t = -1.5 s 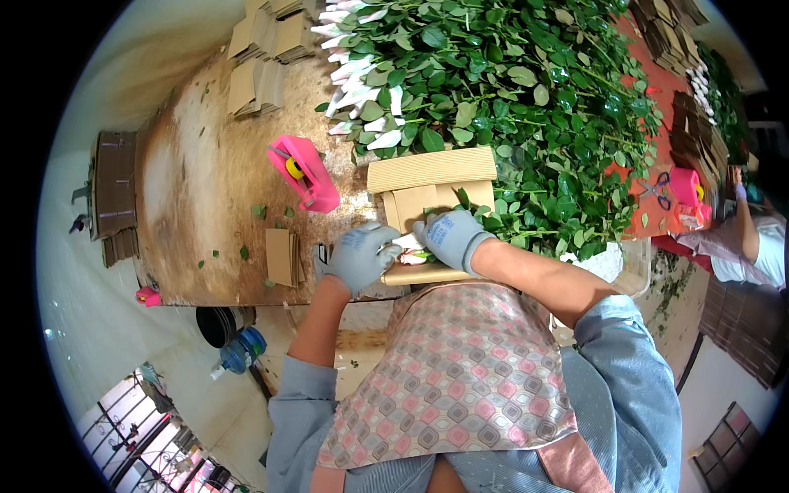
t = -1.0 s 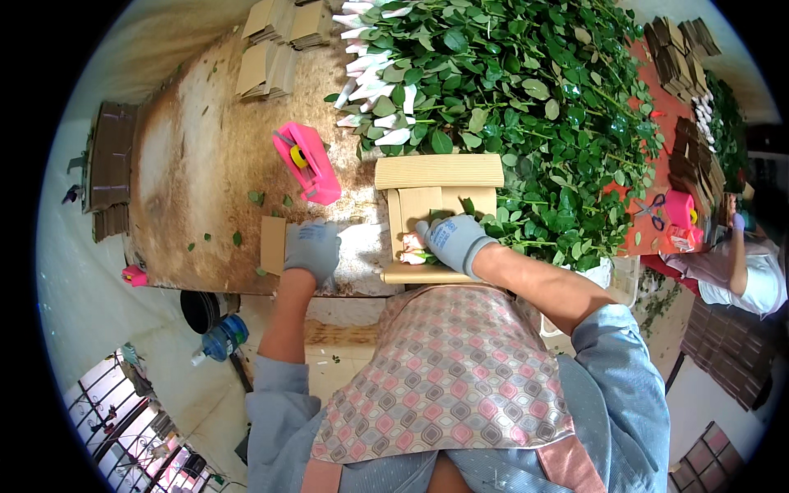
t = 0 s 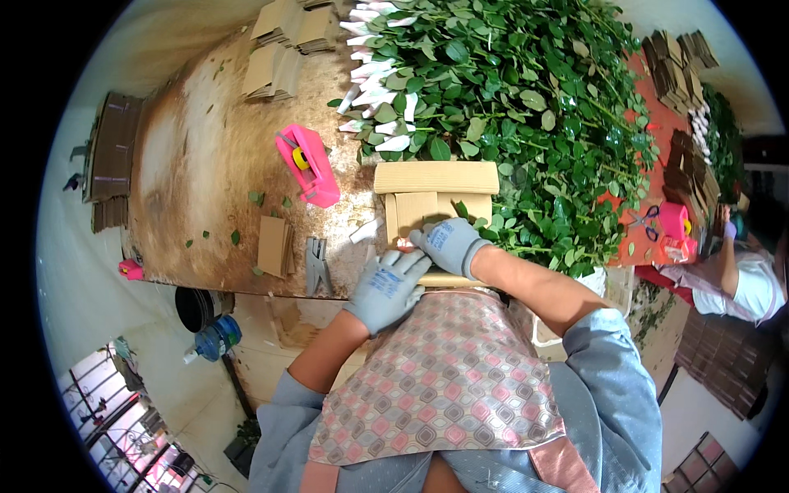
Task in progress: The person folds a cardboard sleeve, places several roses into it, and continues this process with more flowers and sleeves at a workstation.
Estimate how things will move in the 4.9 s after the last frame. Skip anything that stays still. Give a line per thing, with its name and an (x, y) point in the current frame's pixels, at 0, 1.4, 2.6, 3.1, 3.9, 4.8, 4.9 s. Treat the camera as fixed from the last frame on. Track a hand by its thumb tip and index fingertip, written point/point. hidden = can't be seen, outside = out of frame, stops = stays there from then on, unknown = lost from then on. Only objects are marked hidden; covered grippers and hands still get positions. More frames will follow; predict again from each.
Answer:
leafy rose stem: hidden (514, 23) (521, 81) (703, 89) (613, 416) hidden hidden
left hand: (418, 288)/(423, 260) (417, 282)/(423, 262) (423, 274)/(428, 254) (421, 275)/(425, 254) (407, 270)/(417, 247) (420, 283)/(424, 258) (422, 285)/(425, 259)
right hand: (426, 246)/(422, 240) (502, 24)/(503, 13) (510, 89)/(507, 85) (692, 89)/(691, 77) (617, 416)/(618, 412) outside outside

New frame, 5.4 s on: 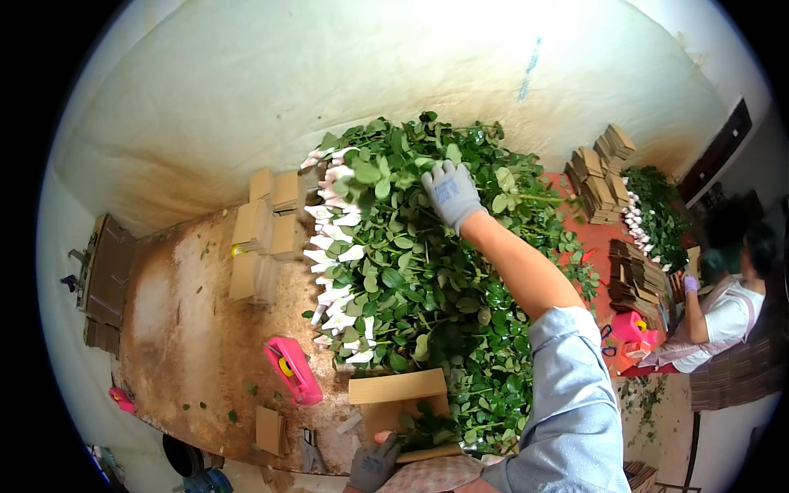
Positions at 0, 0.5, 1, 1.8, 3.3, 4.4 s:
white mesh bud cap: (340, 176) (352, 260) (359, 438) (378, 424) (346, 423) (346, 423)
white mesh bud cap: hidden (407, 313) (407, 313) (407, 313) hidden (360, 402)
long-stemmed pink rose: (444, 180) (478, 239) (479, 406) (466, 411) stops
long-stemmed pink rose: hidden hidden (433, 311) (433, 311) hidden (456, 382)
right hand: (436, 188)/(434, 180) (467, 247)/(462, 236) (480, 408)/(476, 399) (406, 423)/(399, 413) (384, 325)/(378, 309) (460, 382)/(460, 375)

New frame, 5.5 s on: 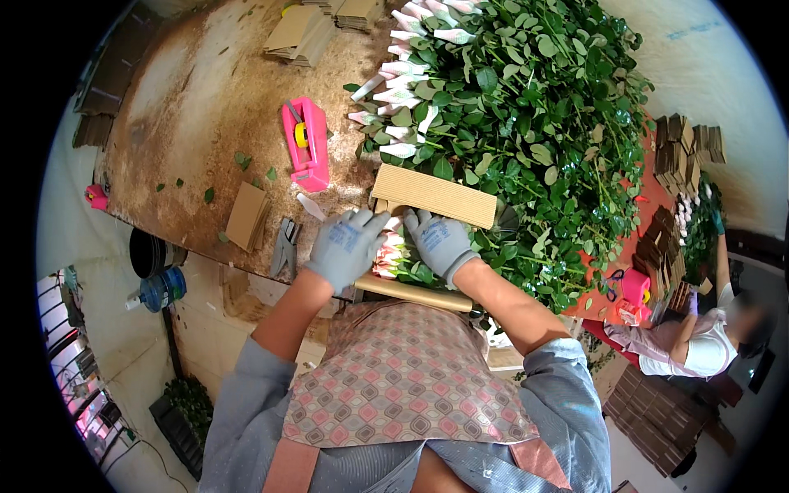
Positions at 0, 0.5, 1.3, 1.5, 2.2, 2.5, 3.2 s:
white mesh bud cap: (390, 223) (391, 222) (359, 181) stops
long-stemmed pink rose: (487, 250) (486, 249) (505, 255) (505, 255) (505, 255) (505, 255) hidden
long-stemmed pink rose: hidden hidden hidden hidden (638, 11) (676, 89) (503, 232)
left hand: (379, 241)/(384, 215) (363, 230)/(368, 225) (385, 269)/(400, 248) (380, 270)/(395, 247) (382, 271)/(395, 248) (385, 262)/(406, 243) (379, 263)/(405, 242)
right hand: (420, 232)/(415, 218) (423, 226)/(419, 210) (414, 228)/(411, 208) (513, 58)/(513, 46) (631, 18)/(630, 6) (679, 98)/(677, 82) (505, 253)/(505, 246)

